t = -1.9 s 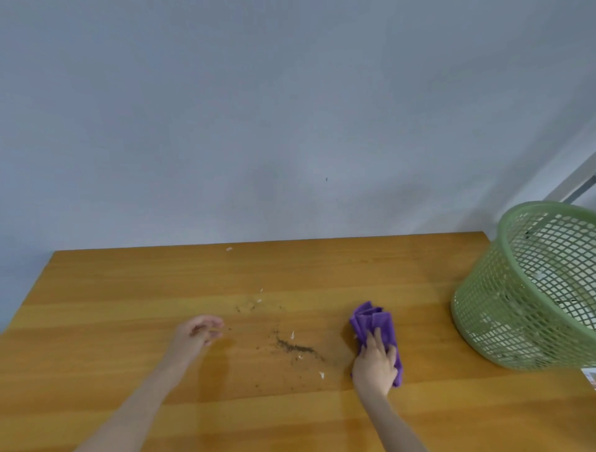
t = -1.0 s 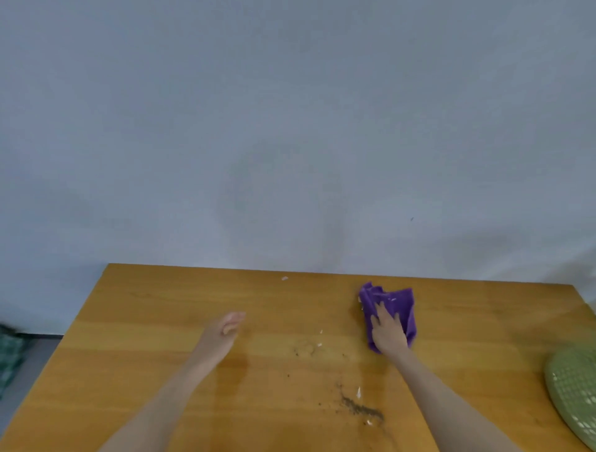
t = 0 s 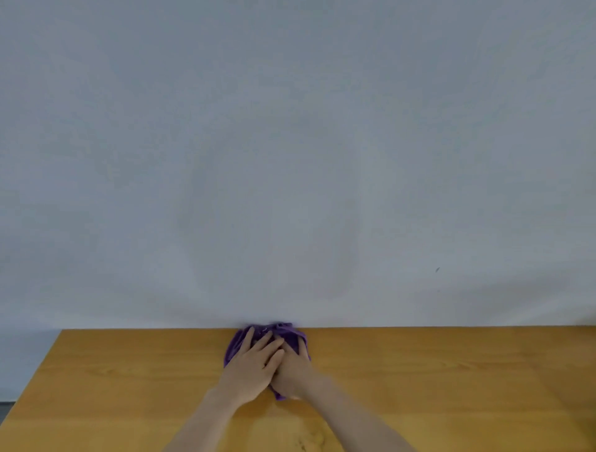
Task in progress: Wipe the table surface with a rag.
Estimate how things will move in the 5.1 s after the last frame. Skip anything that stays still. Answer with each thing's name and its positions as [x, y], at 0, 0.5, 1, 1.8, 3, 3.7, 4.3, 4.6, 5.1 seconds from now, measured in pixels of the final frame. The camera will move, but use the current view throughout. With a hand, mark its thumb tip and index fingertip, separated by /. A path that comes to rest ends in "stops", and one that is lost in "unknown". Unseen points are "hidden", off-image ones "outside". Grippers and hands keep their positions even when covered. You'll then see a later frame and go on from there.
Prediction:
purple rag: [270, 349] [289, 401] outside outside outside outside outside outside outside
left hand: [284, 347]/[281, 332] [279, 420]/[290, 395] outside [313, 443]/[313, 430] [335, 451]/[352, 412] outside outside outside outside/[364, 425]
right hand: [268, 369]/[261, 343] [299, 420]/[272, 415] outside [350, 447]/[329, 437] [367, 451]/[355, 415] outside outside outside outside

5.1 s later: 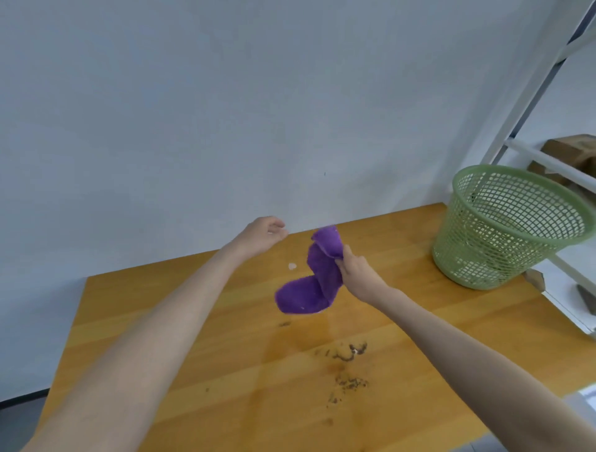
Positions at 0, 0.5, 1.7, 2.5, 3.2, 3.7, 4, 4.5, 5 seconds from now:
purple rag: [317, 277] [321, 261] [407, 149] [508, 158] [500, 169] [490, 165] [486, 169] [484, 166] [468, 167]
left hand: [286, 229]/[284, 224] [281, 272]/[282, 267] [402, 131]/[414, 122] [503, 134]/[500, 129] [489, 149]/[477, 145] [489, 154]/[481, 142] [498, 172]/[467, 145] [490, 174]/[465, 143] [482, 176]/[446, 148]
right hand: [341, 257]/[339, 260] [338, 252]/[340, 254] [427, 158]/[415, 144] [540, 186]/[524, 185] [509, 172]/[515, 168] [522, 197]/[517, 194] [517, 195]/[510, 196] [519, 193]/[516, 191] [524, 194]/[515, 196]

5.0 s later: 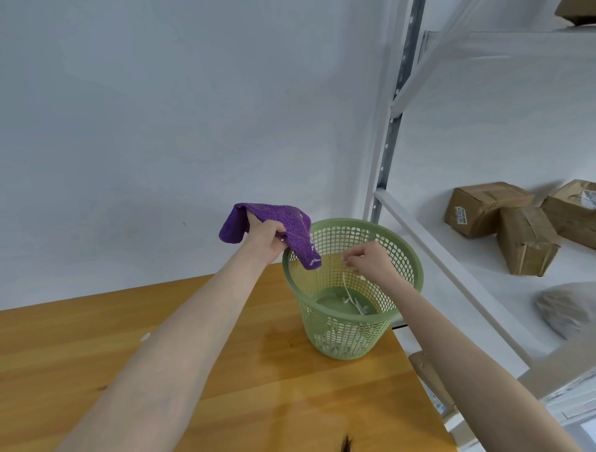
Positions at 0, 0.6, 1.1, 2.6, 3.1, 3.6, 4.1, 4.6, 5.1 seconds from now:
purple rag: [279, 226] [285, 230] [287, 236] [286, 233] [286, 232] [281, 232] [288, 233] [293, 241] [296, 245]
left hand: [286, 237]/[262, 204] [296, 236]/[268, 216] [294, 244]/[276, 226] [292, 244]/[276, 215] [292, 243]/[270, 220] [290, 245]/[261, 220] [293, 248]/[274, 216] [278, 254]/[280, 234] [280, 256]/[292, 236]
right hand: [348, 257]/[342, 257] [313, 258]/[313, 256] [312, 255]/[313, 253] [342, 245]/[337, 251] [315, 267]/[317, 257] [322, 256]/[318, 258] [332, 261]/[329, 261] [333, 246]/[331, 241] [313, 234]/[308, 232]

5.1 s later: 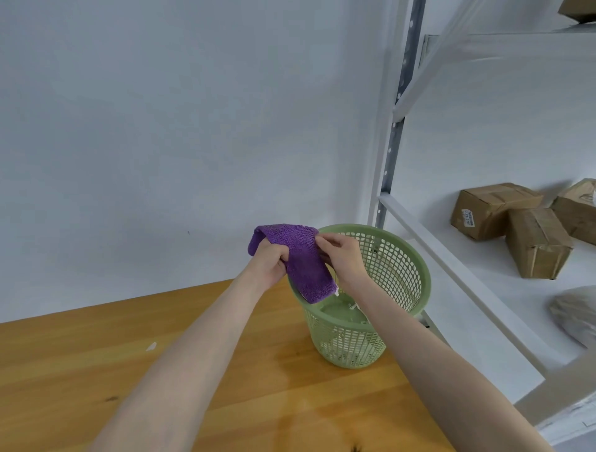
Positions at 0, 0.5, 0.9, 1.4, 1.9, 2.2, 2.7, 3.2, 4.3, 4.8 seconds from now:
purple rag: [300, 253] [301, 255] [301, 256] [300, 250] [303, 254] [299, 249] [291, 242] [261, 235] [215, 261] [73, 335]
left hand: [284, 264]/[296, 244] [290, 265]/[299, 247] [292, 266]/[297, 247] [283, 267]/[294, 240] [294, 267]/[308, 239] [283, 263]/[288, 222] [283, 257]/[277, 215] [256, 251]/[248, 206] [193, 234]/[207, 232] [48, 314]/[65, 297]
right hand: [317, 241]/[312, 240] [316, 241]/[316, 242] [320, 245]/[327, 239] [350, 260]/[345, 238] [321, 237]/[318, 235] [336, 264]/[342, 257] [332, 271]/[323, 276] [335, 277]/[339, 269] [260, 236]/[259, 252] [115, 303]/[106, 300]

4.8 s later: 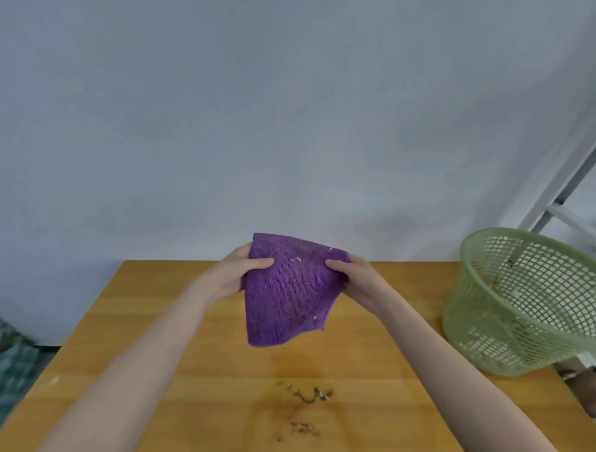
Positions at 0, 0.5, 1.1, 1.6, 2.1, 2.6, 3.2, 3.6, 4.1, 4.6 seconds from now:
purple rag: [291, 284] [251, 315] [274, 288] [289, 296] [392, 317] [298, 290] [258, 358] [256, 393] [267, 348] [331, 282]
left hand: [276, 262]/[281, 250] [223, 301]/[237, 271] [283, 291]/[279, 289] [305, 268]/[304, 273] [249, 291]/[258, 288] [228, 308]/[237, 305] [228, 366]/[246, 340] [237, 413]/[237, 395] [251, 324]/[263, 327] [309, 285]/[323, 272]
right hand: [325, 264]/[317, 260] [274, 310]/[277, 282] [293, 273]/[284, 285] [296, 285]/[291, 284] [384, 326]/[393, 309] [290, 299]/[285, 286] [253, 371]/[244, 359] [249, 403]/[238, 406] [276, 339]/[265, 334] [341, 303]/[328, 286]

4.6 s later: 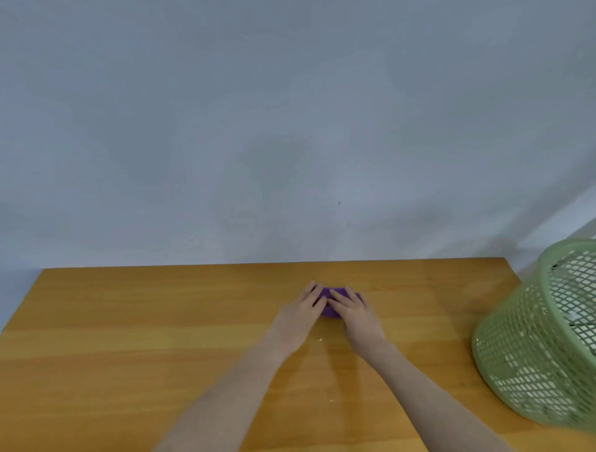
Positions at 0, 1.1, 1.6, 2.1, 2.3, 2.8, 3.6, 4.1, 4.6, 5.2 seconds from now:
purple rag: [335, 302] outside outside outside outside [324, 442] outside [171, 425] outside outside
left hand: [305, 310]/[324, 289] outside outside outside outside outside outside outside outside outside
right hand: [348, 329]/[329, 304] outside outside outside outside outside/[317, 430] outside/[271, 443] outside/[164, 420] outside outside

